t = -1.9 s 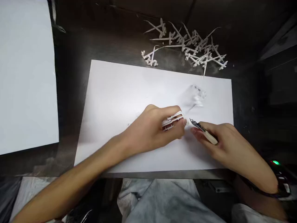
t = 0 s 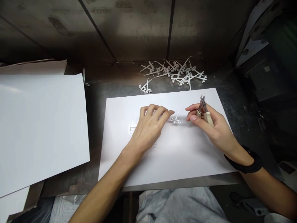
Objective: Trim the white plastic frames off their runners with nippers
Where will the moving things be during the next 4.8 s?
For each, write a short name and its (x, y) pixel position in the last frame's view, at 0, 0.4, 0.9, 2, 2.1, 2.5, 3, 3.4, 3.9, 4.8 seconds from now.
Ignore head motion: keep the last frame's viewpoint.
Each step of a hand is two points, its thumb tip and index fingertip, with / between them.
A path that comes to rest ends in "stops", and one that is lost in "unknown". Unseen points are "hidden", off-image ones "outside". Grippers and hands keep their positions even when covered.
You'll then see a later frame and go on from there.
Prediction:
cream-handled nippers: (204, 110) (198, 114) (196, 115) (205, 108) (206, 108) (208, 108) (207, 113) (211, 106) (202, 110) (211, 102)
white plastic frame: (166, 117) (170, 125) (178, 133) (186, 128) (186, 128) (186, 129) (168, 131) (153, 123) (153, 123) (157, 129)
white S-shaped plastic runner: (176, 120) (174, 101) (174, 109) (182, 103) (182, 104) (183, 103) (167, 107) (149, 96) (145, 98) (155, 102)
left hand: (164, 118)/(172, 113) (171, 112)/(162, 112) (177, 121)/(170, 123) (182, 129)/(187, 118) (182, 129)/(187, 118) (183, 129)/(188, 120) (173, 124)/(179, 115) (145, 108)/(170, 104) (142, 100)/(168, 106) (155, 108)/(164, 119)
right hand: (191, 115)/(188, 111) (186, 119)/(184, 119) (184, 121)/(186, 125) (192, 114)/(194, 120) (192, 114)/(194, 119) (193, 116)/(194, 119) (193, 120)/(189, 116) (203, 108)/(198, 113) (192, 115)/(186, 115) (207, 104)/(199, 119)

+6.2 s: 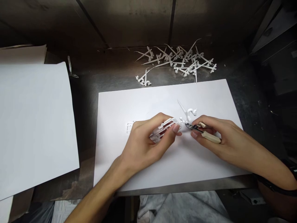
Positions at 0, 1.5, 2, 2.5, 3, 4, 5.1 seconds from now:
cream-handled nippers: (201, 132) (201, 138) (205, 140) (207, 139) (206, 138) (193, 129) (156, 146)
white plastic frame: (164, 128) (169, 133) (173, 140) (174, 136) (174, 134) (137, 126) (137, 124)
white S-shaped plastic runner: (188, 116) (192, 122) (200, 127) (201, 120) (202, 119) (206, 117) (206, 117)
left hand: (178, 131)/(178, 133) (184, 139)/(181, 142) (187, 142)/(184, 143) (187, 136)/(184, 144) (187, 136)/(185, 143) (146, 128)/(144, 126) (134, 129)/(137, 125)
right hand: (192, 134)/(195, 135) (189, 140)/(198, 148) (192, 141)/(198, 144) (195, 144)/(200, 149) (194, 142)/(201, 150) (190, 133)/(185, 132) (162, 145)/(160, 144)

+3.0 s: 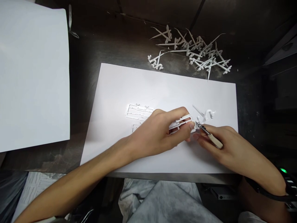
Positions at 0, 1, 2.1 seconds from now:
cream-handled nippers: (208, 134) (196, 124) (155, 133)
white plastic frame: (181, 123) (143, 107) (139, 107)
left hand: (195, 127)/(191, 134) (153, 111)/(150, 109) (135, 111)/(139, 108)
right hand: (195, 136)/(200, 145) (192, 127)/(187, 125) (161, 134)/(160, 132)

